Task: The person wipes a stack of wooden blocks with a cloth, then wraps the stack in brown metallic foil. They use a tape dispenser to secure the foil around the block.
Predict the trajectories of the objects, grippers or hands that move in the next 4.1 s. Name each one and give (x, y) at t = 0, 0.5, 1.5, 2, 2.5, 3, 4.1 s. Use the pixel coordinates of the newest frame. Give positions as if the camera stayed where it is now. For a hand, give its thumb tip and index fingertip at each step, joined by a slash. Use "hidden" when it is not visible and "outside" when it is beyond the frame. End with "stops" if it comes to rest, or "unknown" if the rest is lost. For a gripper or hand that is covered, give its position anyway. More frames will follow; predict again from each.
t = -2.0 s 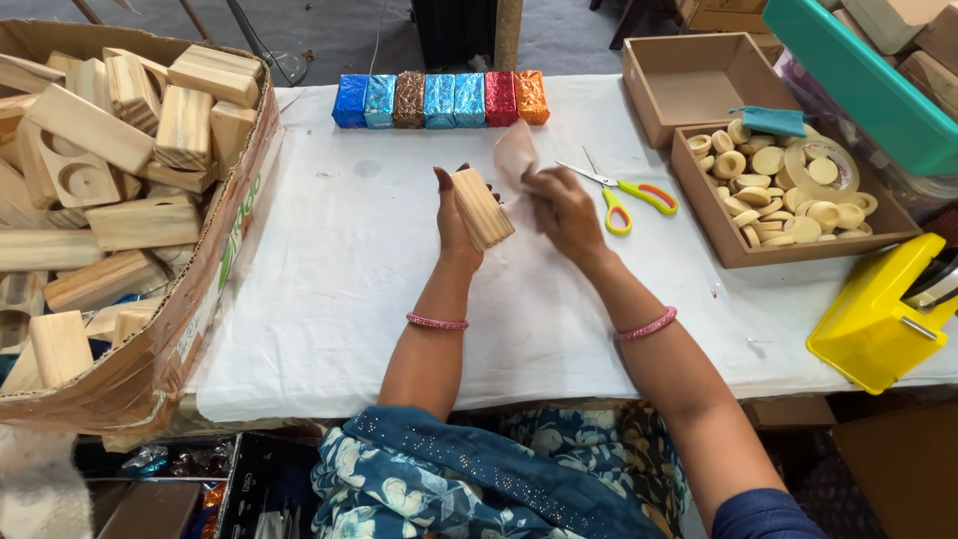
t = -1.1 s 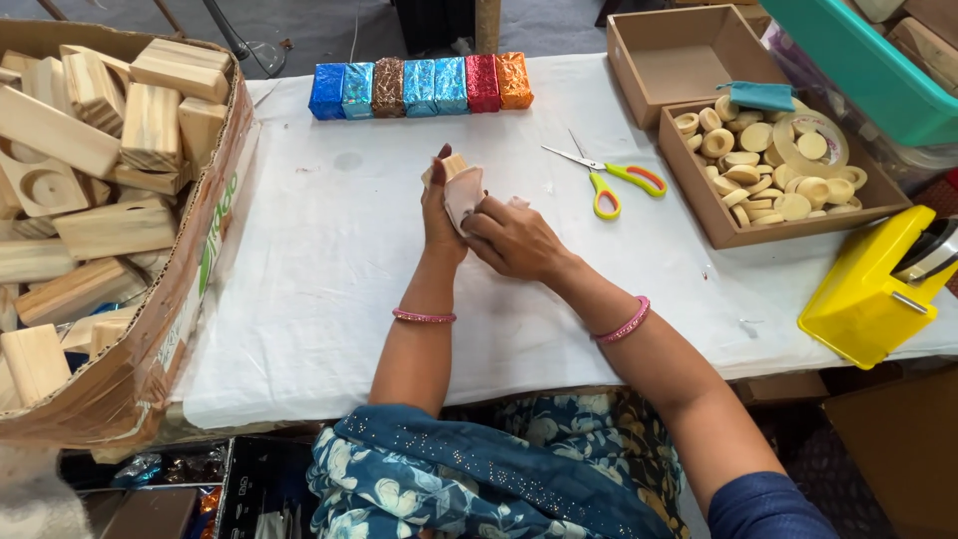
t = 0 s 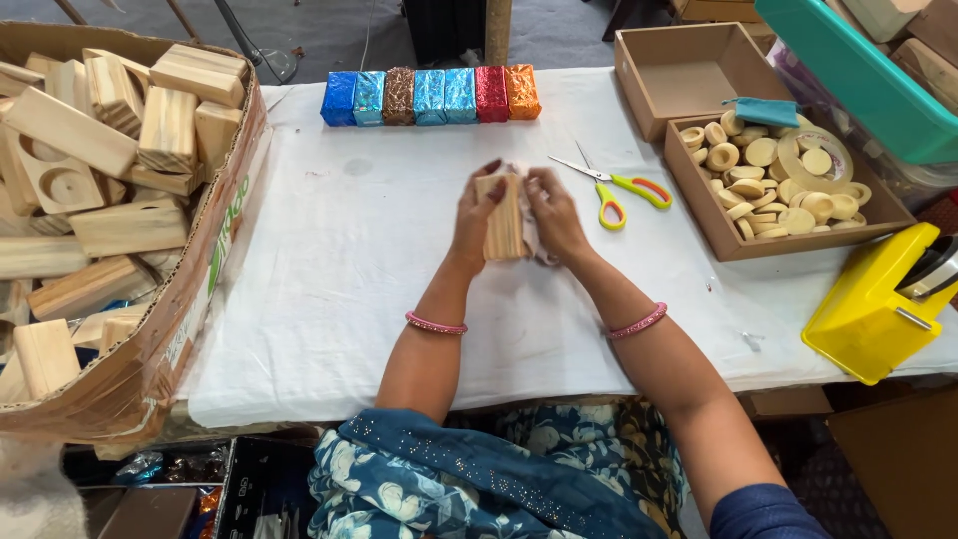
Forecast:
pale wooden block: (501, 217) (488, 194) (512, 207) (504, 198) (497, 205) (495, 205) (500, 198)
pale pink cloth: (530, 217) (530, 201) (525, 175) (519, 170) (503, 158) (503, 158) (516, 174)
left hand: (503, 180)/(505, 165) (469, 173)/(453, 167) (520, 224)/(507, 187) (522, 210)/(506, 181) (517, 205)/(500, 188) (523, 204)/(502, 179) (526, 207)/(490, 189)
right hand: (526, 184)/(524, 177) (516, 198)/(524, 177) (530, 186)/(535, 176) (530, 184)/(532, 169) (508, 199)/(507, 178) (515, 196)/(514, 171) (528, 187)/(527, 183)

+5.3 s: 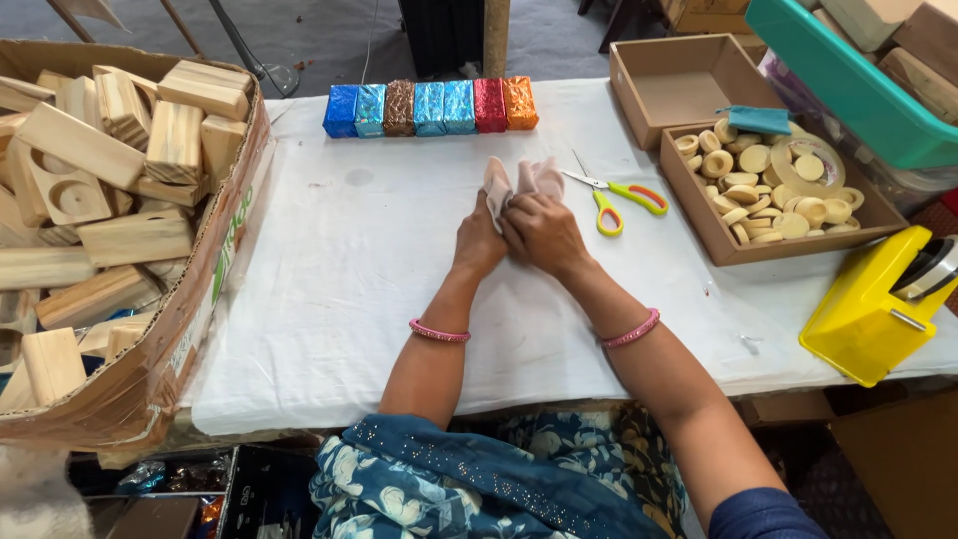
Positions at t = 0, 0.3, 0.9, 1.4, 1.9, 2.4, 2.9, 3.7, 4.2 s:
pale wooden block: (498, 220) (511, 221) (520, 218) (506, 226) (469, 178) (504, 200) (506, 205) (487, 203) (518, 209)
pale pink cloth: (518, 183) (537, 175) (528, 178) (529, 163) (490, 194) (538, 164) (540, 163) (516, 226) (538, 167)
left hand: (506, 228)/(484, 186) (531, 241)/(491, 173) (532, 236)/(514, 198) (508, 208)/(500, 197) (453, 189)/(465, 168) (496, 199)/(497, 177) (502, 193)/(503, 175) (470, 183)/(470, 170) (503, 201)/(505, 170)
right hand: (503, 221)/(508, 217) (531, 197)/(535, 194) (541, 188)/(542, 183) (524, 197)/(521, 179) (496, 233)/(483, 212) (544, 187)/(543, 167) (538, 189)/(536, 167) (515, 205)/(503, 201) (530, 188)/(533, 170)

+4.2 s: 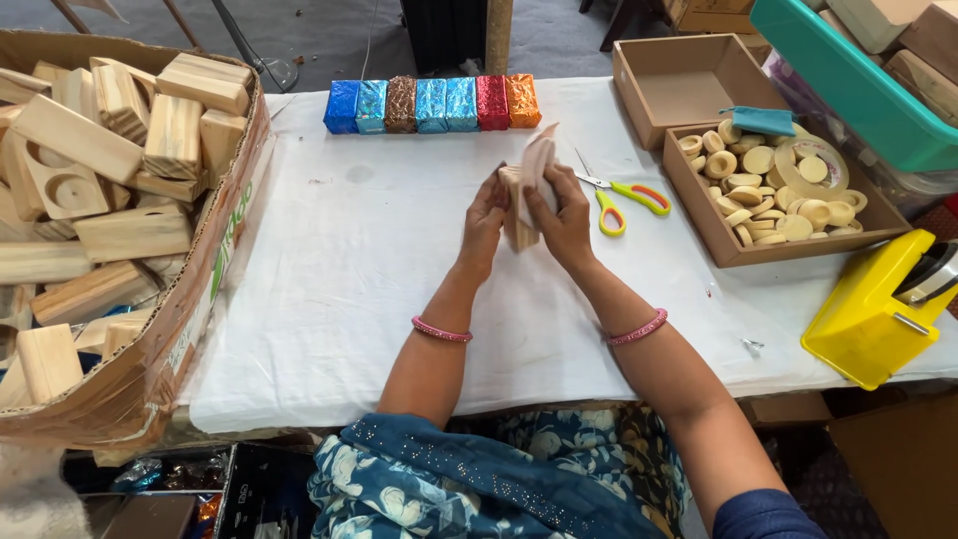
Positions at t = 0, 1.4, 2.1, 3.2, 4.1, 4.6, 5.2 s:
pale wooden block: (518, 207) (469, 204) (506, 219) (505, 204) (500, 223) (463, 195) (489, 206)
pale pink cloth: (539, 165) (492, 184) (517, 171) (529, 176) (505, 170) (480, 196) (518, 211)
left hand: (503, 199)/(505, 168) (450, 176)/(481, 173) (533, 225)/(524, 184) (513, 203)/(506, 185) (482, 183)/(508, 178) (437, 178)/(468, 165) (476, 176)/(487, 164)
right hand: (530, 186)/(534, 168) (492, 221)/(499, 194) (522, 193)/(521, 173) (532, 173)/(527, 172) (507, 203)/(513, 177) (495, 223)/(495, 203) (516, 243)/(516, 227)

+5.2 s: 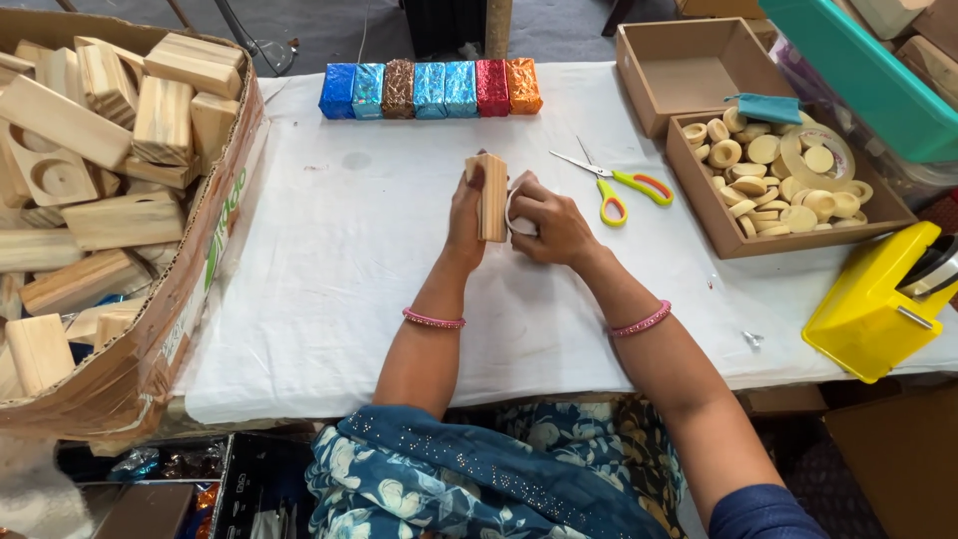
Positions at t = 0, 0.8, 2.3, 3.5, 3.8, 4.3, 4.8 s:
pale wooden block: (489, 198) (465, 191) (479, 190) (475, 217) (448, 191) (483, 221) (480, 219)
pale pink cloth: (519, 204) (488, 180) (508, 195) (491, 154) (474, 178) (498, 155) (502, 169)
left hand: (477, 167)/(488, 155) (456, 166)/(463, 158) (455, 165)/(471, 153) (459, 176)/(483, 163) (435, 174)/(460, 160) (460, 178)/(488, 172) (458, 168)/(492, 159)
right hand: (517, 236)/(518, 220) (499, 238)/(480, 198) (492, 217)/(491, 193) (492, 221)/(483, 190) (481, 239)/(469, 211) (500, 211)/(491, 183) (507, 223)/(496, 199)

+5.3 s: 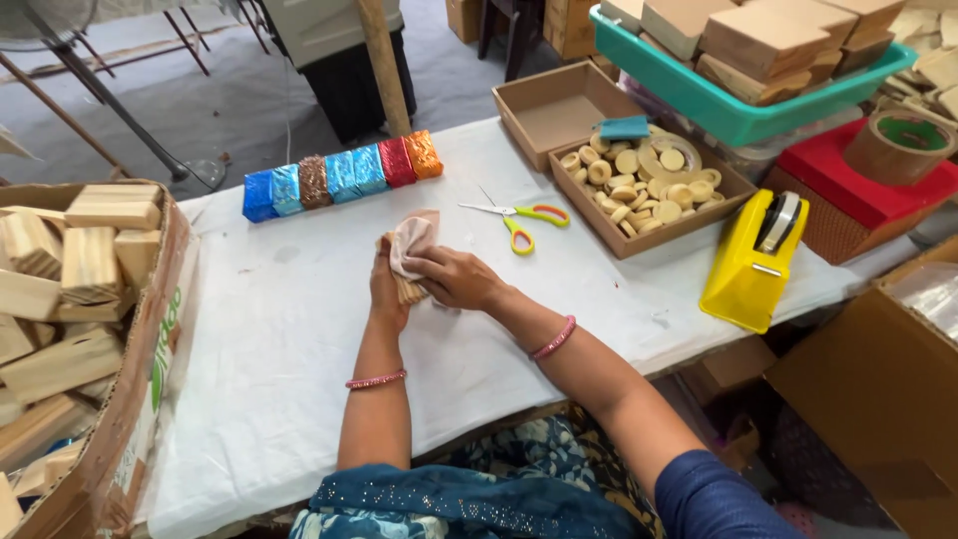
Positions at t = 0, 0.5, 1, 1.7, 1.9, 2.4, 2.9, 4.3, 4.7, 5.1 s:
pale wooden block: (406, 281) (406, 283) (404, 264) (410, 261) (409, 263) (408, 270) (410, 264) (410, 257) (366, 252) (375, 246)
pale pink cloth: (415, 244) (418, 242) (409, 237) (404, 213) (371, 244) (392, 232) (415, 218) (425, 239) (422, 283) (404, 244)
left hand: (378, 241)/(404, 231) (384, 245)/(400, 235) (394, 243)/(400, 223) (398, 238)/(413, 224) (354, 235)/(394, 218) (363, 238)/(408, 224) (381, 233)/(405, 221) (410, 237)/(418, 225) (345, 242)/(362, 234) (344, 242)/(348, 231)
right hand: (421, 281)/(406, 264) (419, 277)/(407, 260) (428, 269)/(418, 237) (435, 247)/(420, 217) (416, 287)/(387, 269) (427, 270)/(405, 244) (432, 258)/(416, 229) (439, 244)/(426, 216) (432, 278)/(416, 261) (431, 250)/(420, 228)

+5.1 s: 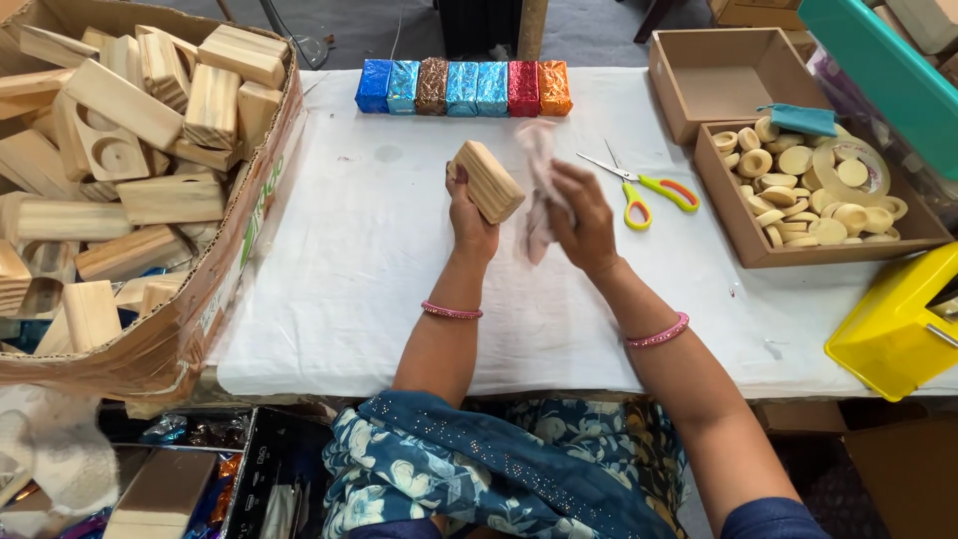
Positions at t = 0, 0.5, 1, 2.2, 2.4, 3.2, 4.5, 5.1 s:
pale wooden block: (486, 181) (494, 180) (511, 209) (512, 196) stops
pale pink cloth: (539, 189) (566, 158) (597, 188) stops
brown metallic foil sheet: hidden hidden hidden outside outside (120, 320) (514, 209) (475, 222)
left hand: (456, 168)/(460, 158) (466, 167)/(466, 149) (502, 179)/(484, 159) outside outside (208, 311)/(196, 307) (540, 251)/(534, 236) (427, 179)/(422, 173)
right hand: (553, 201)/(551, 175) (564, 196)/(553, 178) (544, 208)/(540, 173) (539, 205)/(546, 178) (540, 205)/(546, 178) (534, 203)/(540, 175) (555, 198)/(556, 182) (542, 216)/(538, 210)

